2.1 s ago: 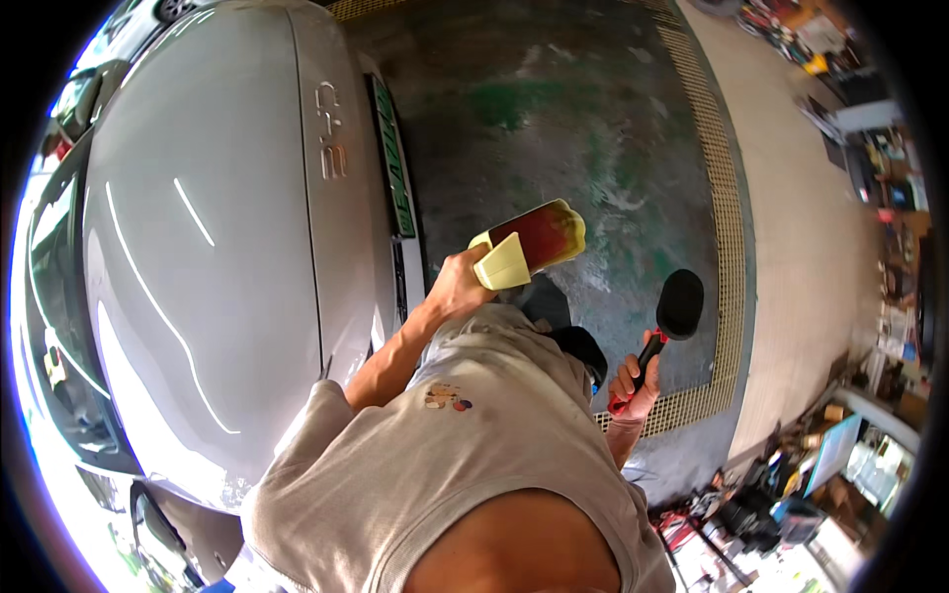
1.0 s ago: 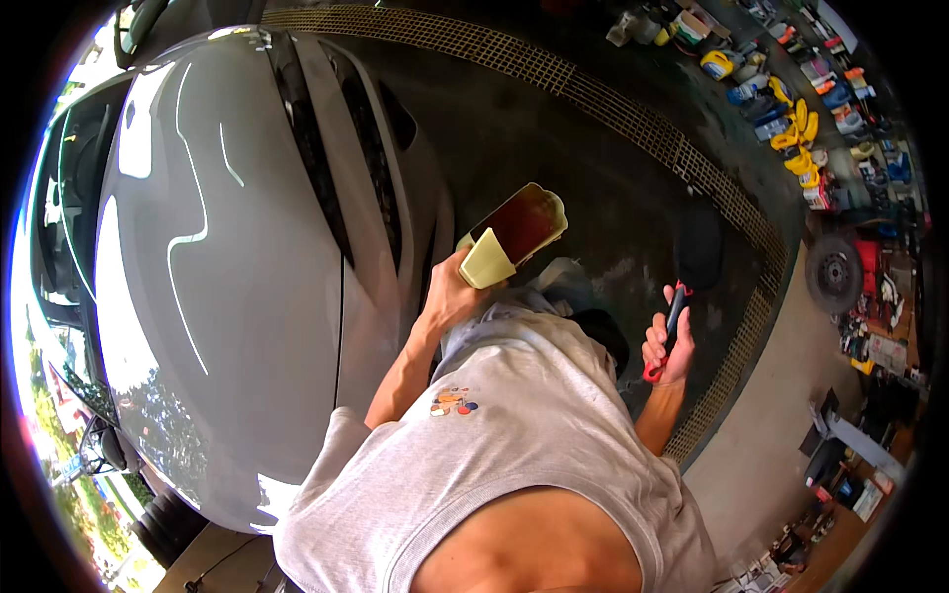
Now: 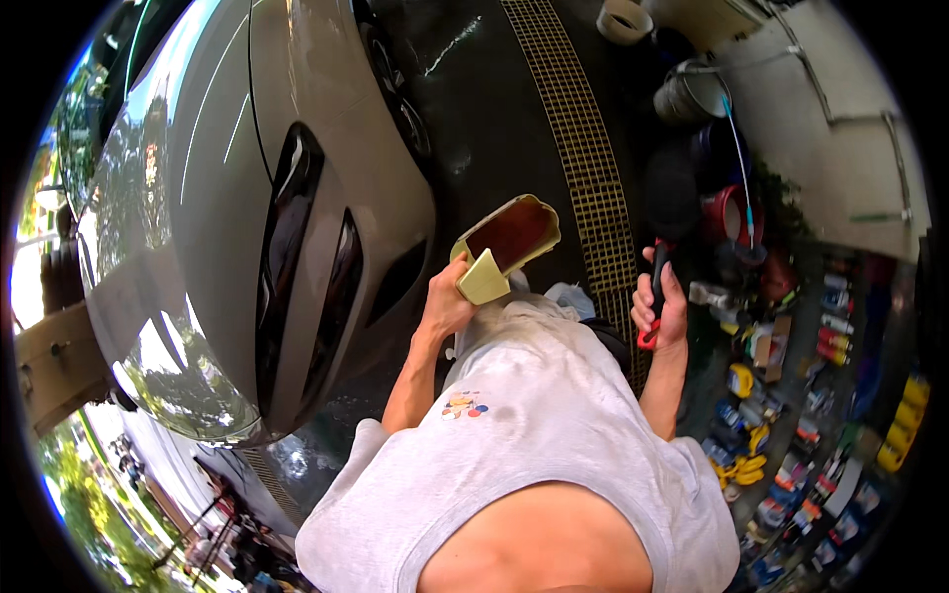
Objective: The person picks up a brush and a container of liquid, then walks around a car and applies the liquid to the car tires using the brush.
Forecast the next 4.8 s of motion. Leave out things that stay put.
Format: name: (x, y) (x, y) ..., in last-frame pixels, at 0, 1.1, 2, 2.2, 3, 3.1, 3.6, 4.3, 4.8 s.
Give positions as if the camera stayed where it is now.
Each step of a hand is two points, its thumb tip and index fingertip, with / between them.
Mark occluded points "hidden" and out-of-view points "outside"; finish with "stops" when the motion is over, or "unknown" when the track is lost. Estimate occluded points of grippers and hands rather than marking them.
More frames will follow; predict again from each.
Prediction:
yellow cut-open plastic jug: (506, 246) (506, 168) (498, 173) (497, 171) (497, 171) (497, 171) (495, 174) (496, 181) (499, 186)
black tire brush with red handle: (664, 242) (501, 53) (505, 128) (543, 121) (402, 53) (391, 79) (438, 168) (406, 71) (383, 36)
left hand: (487, 290)/(481, 274) (530, 197)/(515, 196) (533, 178)/(525, 198) (575, 152)/(575, 174) (535, 174)/(509, 190) (526, 176)/(505, 188) (518, 183)/(511, 194) (515, 197)/(506, 198) (522, 203)/(515, 203)
right hand: (672, 266)/(647, 253) (505, 49)/(510, 63) (510, 121)/(508, 135) (551, 119)/(560, 137) (415, 62)/(406, 61) (406, 88)/(394, 76) (447, 153)/(433, 155) (405, 71)/(411, 77) (396, 46)/(390, 36)

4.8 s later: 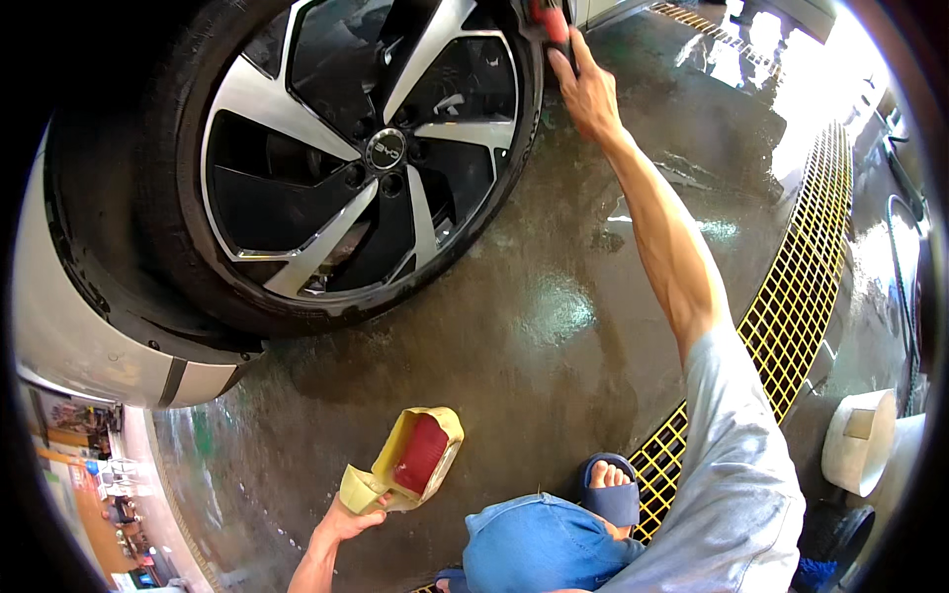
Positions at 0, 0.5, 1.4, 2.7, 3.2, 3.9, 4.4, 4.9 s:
black tire brush with red handle: (552, 25) (570, 123) (553, 172) (505, 253) (378, 352) (473, 306) (364, 325) (552, 215)
right hand: (558, 66)/(572, 43) (569, 166)/(590, 136) (538, 191)/(566, 176) (503, 264)/(503, 269) (375, 363)/(378, 364) (476, 321)/(477, 296) (397, 346)/(389, 312) (550, 214)/(551, 227)

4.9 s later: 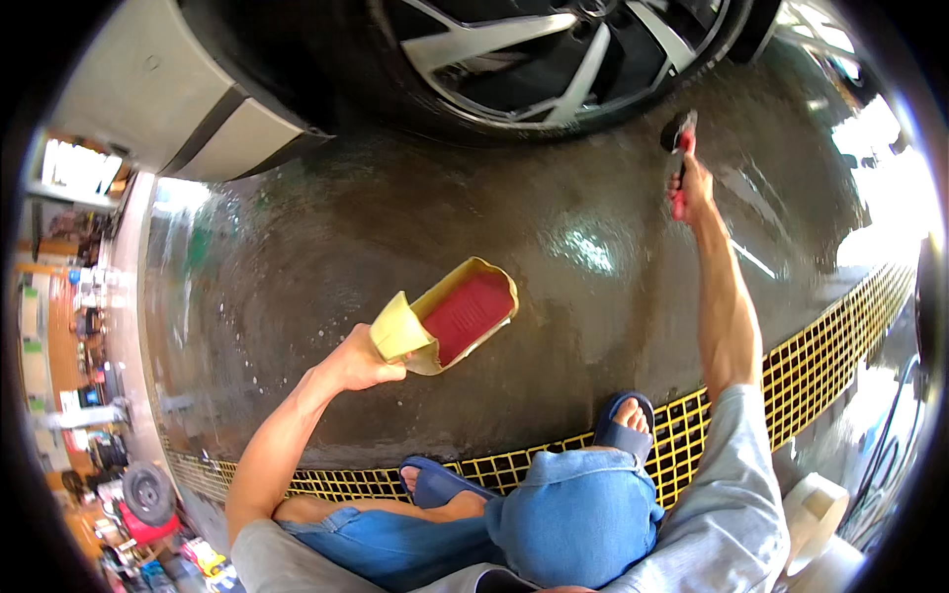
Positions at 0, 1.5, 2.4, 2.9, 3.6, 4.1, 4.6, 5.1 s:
black tire brush with red handle: (682, 153) (381, 170) (381, 76) hidden hidden (733, 109) (741, 51) (458, 206)
left hand: (399, 370)/(407, 351) (415, 361)/(419, 342) (417, 363)/(416, 345) (409, 364)/(415, 344) (407, 370)/(413, 349) (403, 363)/(411, 337) stops
right hand: (681, 151)/(675, 162) (427, 198)/(427, 145) (452, 121)/(432, 61) unknown

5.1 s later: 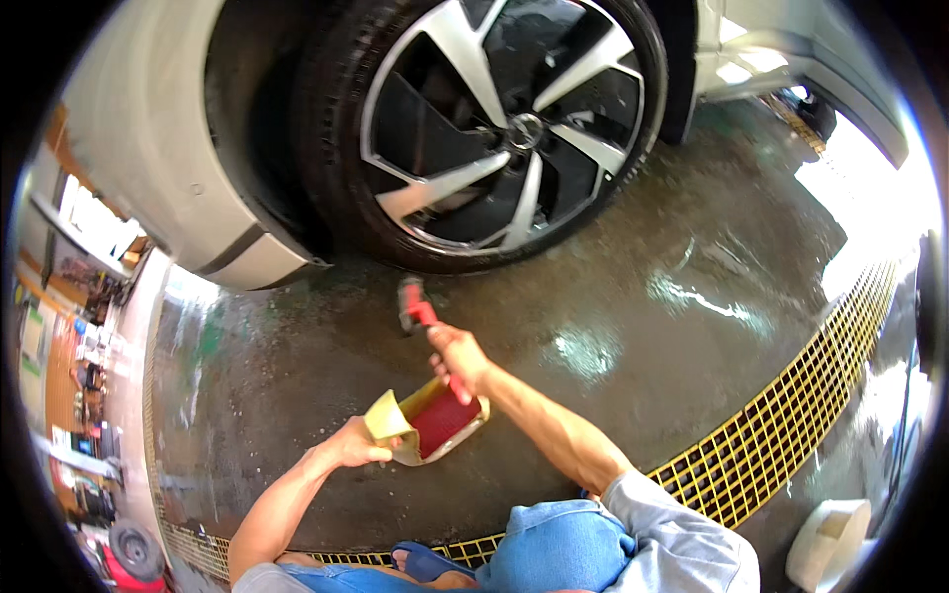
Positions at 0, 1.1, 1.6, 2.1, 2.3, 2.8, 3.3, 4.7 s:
yellow cut-open plastic jug: (430, 421) (429, 419) (437, 416) (422, 438) (396, 479) hidden hidden hidden
black tire brush with red handle: (427, 323) (535, 278) (356, 189) (715, 457) hidden hidden hidden hidden
left hand: (389, 455)/(394, 439) (389, 460)/(391, 447) (411, 459)/(413, 438) (395, 494)/(401, 460) (325, 560)/(337, 496) unknown
right hand: (434, 324)/(428, 318) (549, 257)/(523, 280) (368, 212)/(363, 233) (715, 590)/(754, 489) unknown

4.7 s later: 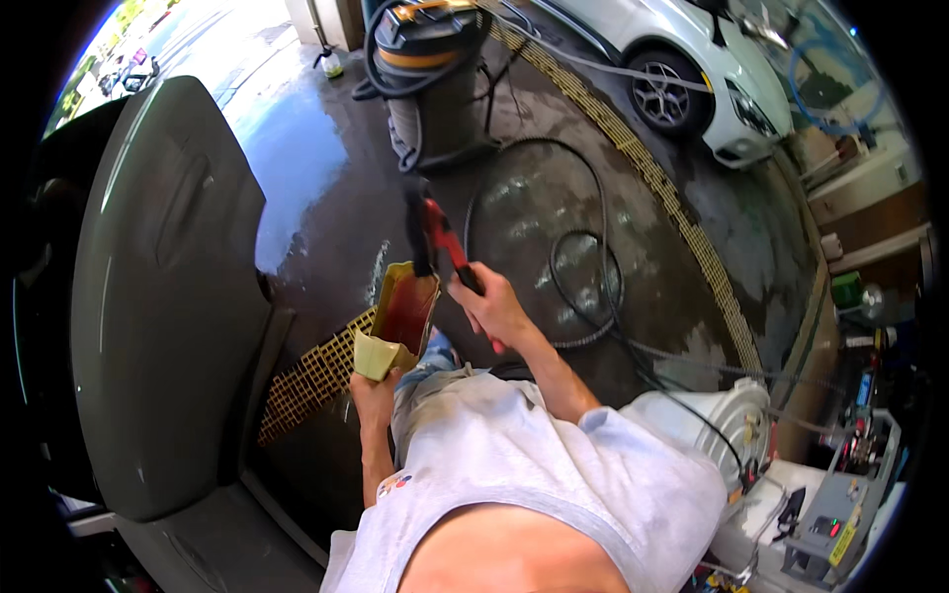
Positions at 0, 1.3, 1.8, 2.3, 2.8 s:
yellow cut-open plastic jug: (397, 319) (255, 91) (243, 65) (259, 40) (287, 35)
black tire brush with red handle: (443, 249) (289, 42) (294, 15) (285, 7) (303, 15)
left hand: (397, 368)/(389, 355) (255, 101)/(249, 101) (234, 74)/(234, 73) (246, 46)/(249, 44) (274, 35)/(278, 36)
right hand: (454, 285)/(458, 287) (289, 47)/(295, 50) (291, 18)/(291, 22) (281, 7)/(280, 14) (292, 15)/(294, 21)

